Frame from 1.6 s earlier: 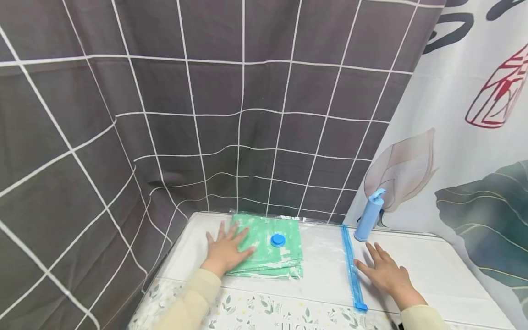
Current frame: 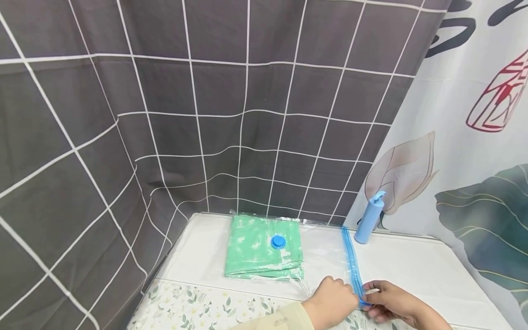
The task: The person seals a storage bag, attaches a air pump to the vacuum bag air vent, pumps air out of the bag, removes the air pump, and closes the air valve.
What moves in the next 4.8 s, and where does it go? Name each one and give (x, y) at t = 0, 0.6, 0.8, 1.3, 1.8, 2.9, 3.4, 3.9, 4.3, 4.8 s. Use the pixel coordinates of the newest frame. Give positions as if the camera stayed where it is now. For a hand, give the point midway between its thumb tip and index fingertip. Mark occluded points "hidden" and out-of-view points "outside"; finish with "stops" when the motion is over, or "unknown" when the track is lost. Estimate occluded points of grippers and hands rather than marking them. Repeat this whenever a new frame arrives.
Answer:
small blue zipper slider clip: (364, 303) (364, 299) (362, 295) (364, 295) (364, 292) (359, 276) (357, 268) (354, 258) (352, 250) (352, 250)
left hand: (356, 309) (355, 303) (354, 302) (357, 301) (357, 301) (349, 301) stops
right hand: (367, 299) (368, 289) (367, 286) (368, 287) (368, 279) (364, 281) (362, 274) (358, 263) (356, 254) (359, 250)

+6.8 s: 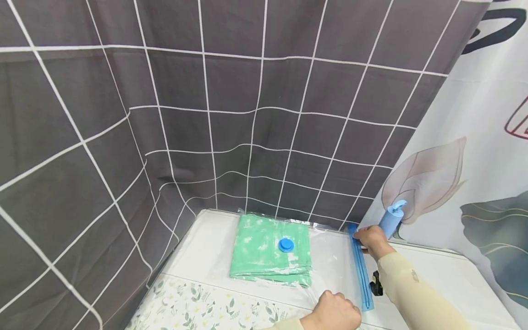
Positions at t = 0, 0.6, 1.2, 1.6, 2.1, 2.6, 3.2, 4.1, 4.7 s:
right hand: (361, 238) (360, 228) (364, 230) (329, 241) (292, 241) (287, 245) (287, 247) (287, 247) (287, 242)

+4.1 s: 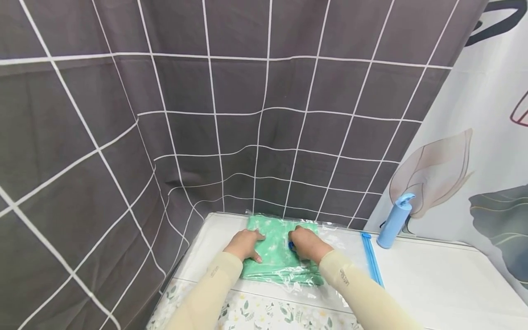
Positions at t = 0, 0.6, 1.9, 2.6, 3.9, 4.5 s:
round blue valve cap: (292, 245) (295, 245) (292, 244) (293, 243) (400, 265) (401, 269)
right hand: (296, 247) (296, 241) (297, 247) (296, 244) (405, 270) (409, 274)

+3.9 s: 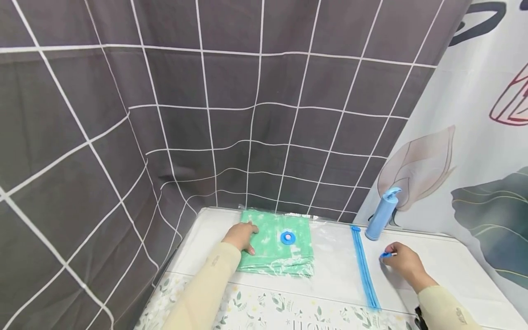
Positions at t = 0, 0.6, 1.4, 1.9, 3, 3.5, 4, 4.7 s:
light blue hand air pump: (382, 214) (382, 214) (382, 214) (382, 215) (293, 214) stops
right hand: (391, 260) (395, 265) (401, 208) (394, 210) (297, 209) (292, 212) (298, 203) (295, 203)

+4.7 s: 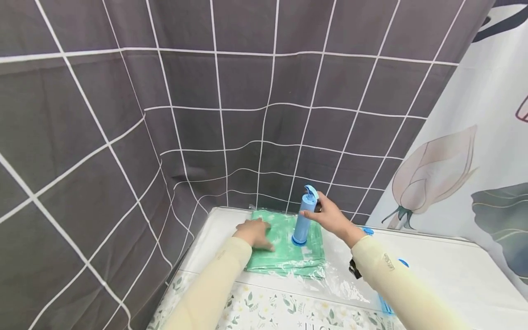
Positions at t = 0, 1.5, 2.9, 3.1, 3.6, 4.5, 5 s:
left hand: (278, 237) (313, 220) (315, 219) (313, 220) (311, 219) (310, 217) (313, 221)

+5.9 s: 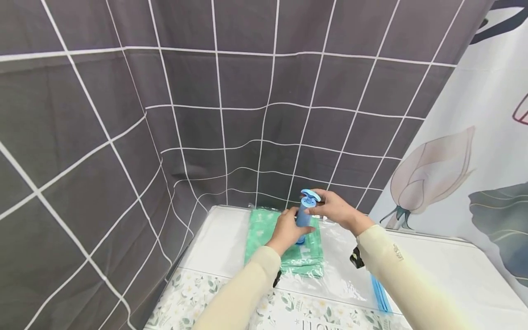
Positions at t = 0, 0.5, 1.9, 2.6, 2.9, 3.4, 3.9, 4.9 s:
left hand: (311, 219) (310, 220) (293, 234) (313, 216) stops
right hand: (307, 204) (307, 208) (310, 208) (311, 192) (311, 194) (316, 181) (322, 154) (310, 194)

